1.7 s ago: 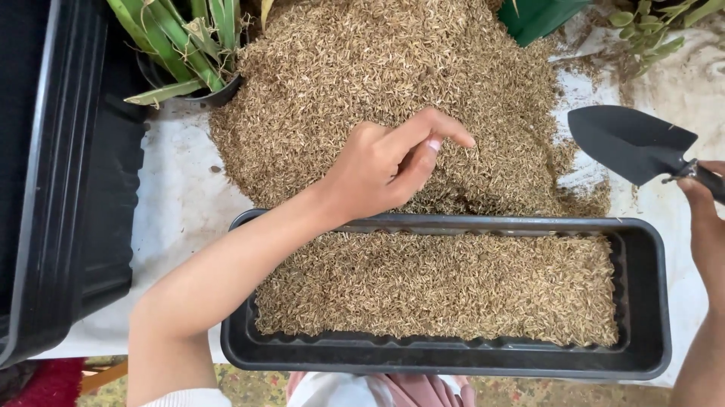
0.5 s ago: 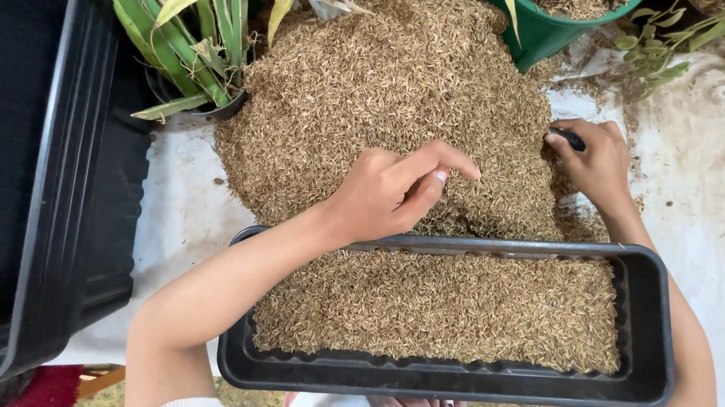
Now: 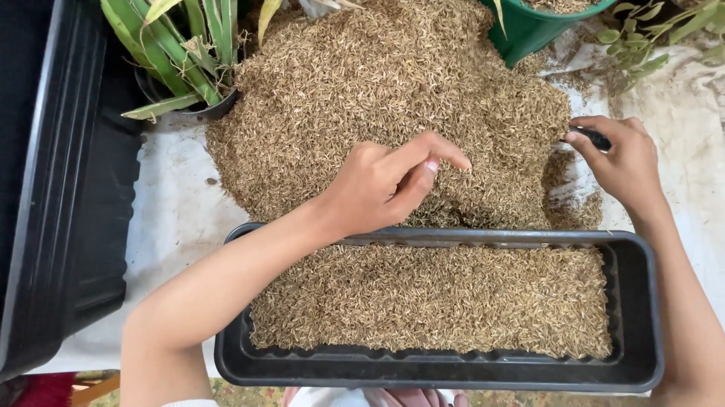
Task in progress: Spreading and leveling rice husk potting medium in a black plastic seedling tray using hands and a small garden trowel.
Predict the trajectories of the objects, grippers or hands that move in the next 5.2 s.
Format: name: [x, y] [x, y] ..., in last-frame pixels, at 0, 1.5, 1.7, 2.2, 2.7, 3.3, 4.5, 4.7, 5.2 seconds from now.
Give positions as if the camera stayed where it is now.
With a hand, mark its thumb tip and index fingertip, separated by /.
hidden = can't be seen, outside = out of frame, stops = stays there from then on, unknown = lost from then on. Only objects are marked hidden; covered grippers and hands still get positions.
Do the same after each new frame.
small black garden trowel: [581, 136] [634, 204] [633, 265] [628, 272] [677, 207] [559, 167] stops
left hand: [436, 164]/[460, 162] [440, 166]/[465, 166] [442, 167]/[465, 165] [440, 165]/[465, 166] [435, 162]/[460, 161] [432, 154]/[452, 153] [440, 151]/[460, 148] stops
right hand: [569, 139]/[577, 125] [645, 219]/[658, 196] [652, 280]/[663, 257] [683, 308]/[697, 274] [721, 246]/outside [602, 254]/[587, 214] [306, 339]/[273, 284] [302, 373]/[262, 315] [308, 328]/[282, 269]

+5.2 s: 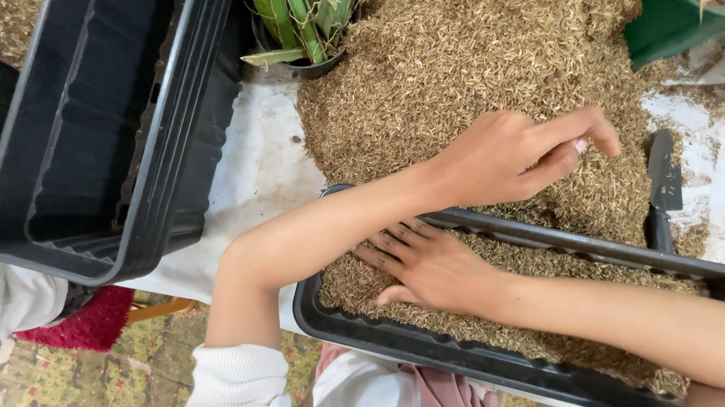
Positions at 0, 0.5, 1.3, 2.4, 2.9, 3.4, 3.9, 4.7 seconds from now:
left hand: [574, 146]/[609, 147] [568, 159]/[600, 162] [567, 162]/[596, 167] [566, 161]/[601, 162] [572, 165]/[607, 166] [572, 162]/[604, 166] [562, 157]/[599, 157] [564, 161]/[599, 167]
right hand: [378, 303]/[360, 240] [448, 357]/[413, 294] [559, 362]/[541, 304] outside outside [696, 376]/[690, 318] [637, 387]/[578, 312] [543, 344]/[483, 302]

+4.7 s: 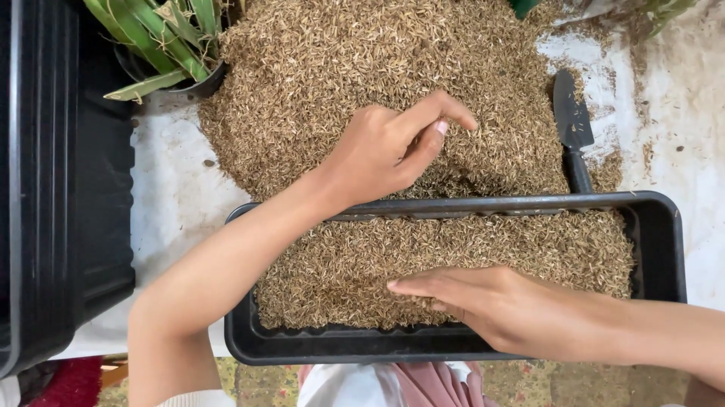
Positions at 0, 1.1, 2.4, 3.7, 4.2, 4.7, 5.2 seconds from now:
left hand: [441, 125]/[467, 123] [431, 119]/[456, 111] [437, 110]/[459, 104] [434, 114]/[460, 106] [434, 114]/[458, 110] [432, 116]/[455, 113] [427, 118]/[453, 117]
right hand: [466, 308]/[395, 284] [402, 334]/[368, 276] [301, 301]/[291, 243] [361, 339]/[321, 287] [384, 351]/[346, 308] [410, 318]/[383, 244] [445, 359]/[399, 308]

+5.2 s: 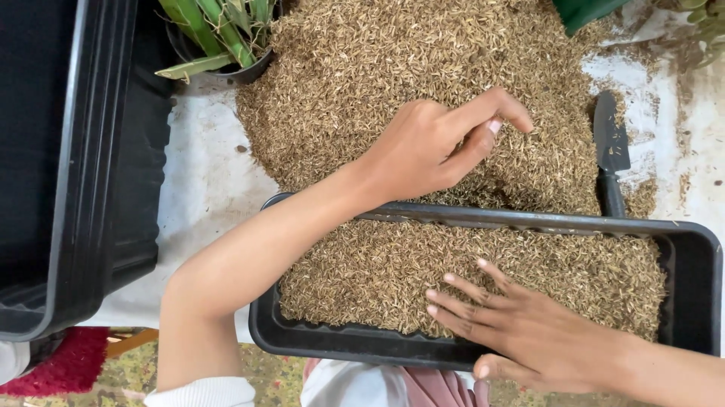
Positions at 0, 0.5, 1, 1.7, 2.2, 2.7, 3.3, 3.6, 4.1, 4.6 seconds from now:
left hand: [489, 125]/[521, 126] [490, 128]/[522, 129] [496, 132]/[527, 133] [497, 139]/[530, 137] [498, 142]/[532, 141] stops
right hand: [476, 368]/[432, 311] [460, 374]/[418, 321] [505, 321]/[495, 248] [559, 335]/[556, 266] [600, 336]/[637, 268] [603, 314]/[648, 257] [593, 322]/[646, 262] [613, 329]/[655, 268] [606, 385]/[634, 329] [604, 387]/[589, 312]

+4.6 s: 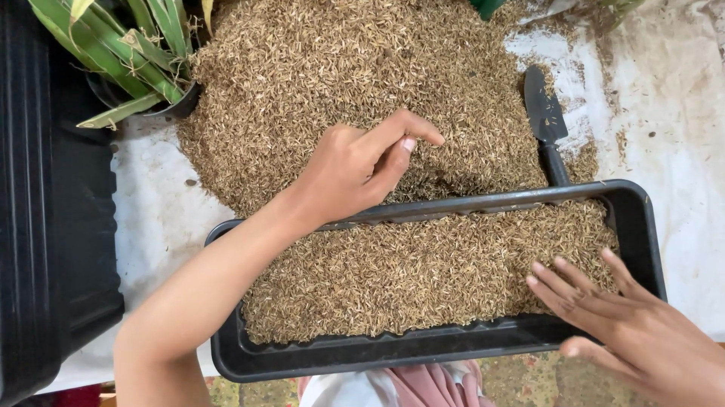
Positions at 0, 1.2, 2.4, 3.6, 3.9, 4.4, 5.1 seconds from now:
left hand: [412, 142]/[434, 137] [401, 141]/[422, 139] [401, 131]/[420, 126] [399, 138]/[420, 136] [404, 141]/[427, 137] [400, 145]/[422, 138] [399, 137]/[424, 130]
right hand: [562, 351]/[535, 282] [396, 340]/[355, 303] [283, 315]/[261, 278] [423, 317]/[387, 272] [471, 314]/[446, 252] [536, 288]/[547, 215] [565, 167]/[568, 179]

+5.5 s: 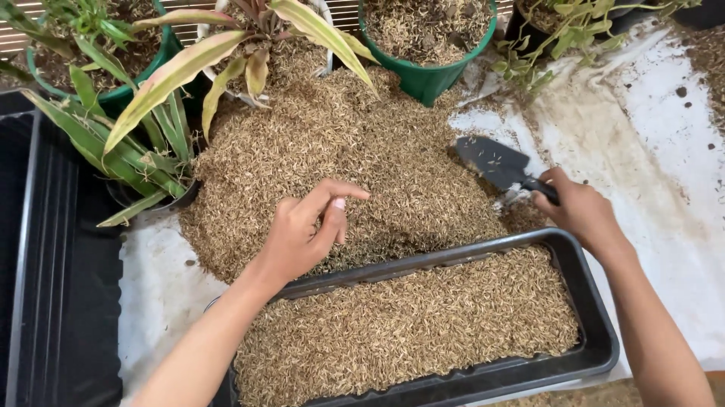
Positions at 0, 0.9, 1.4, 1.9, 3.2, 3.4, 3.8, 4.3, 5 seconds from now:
small black garden trowel: [506, 171] [475, 177] [493, 172] [496, 160] [338, 328] [336, 337] [412, 297] [549, 156] [472, 157]
left hand: [341, 203]/[364, 193] [346, 204]/[370, 193] [351, 206]/[368, 197] [352, 205]/[369, 195] [336, 188]/[347, 181] [339, 193]/[350, 187] [344, 195]/[356, 191] stops
right hand: [538, 196]/[547, 184] [470, 186]/[478, 182] [495, 184]/[490, 167] [510, 173]/[509, 155] [380, 320]/[364, 299] [371, 336]/[349, 305] [498, 291]/[458, 273] [587, 170]/[590, 159] [465, 162]/[467, 149]

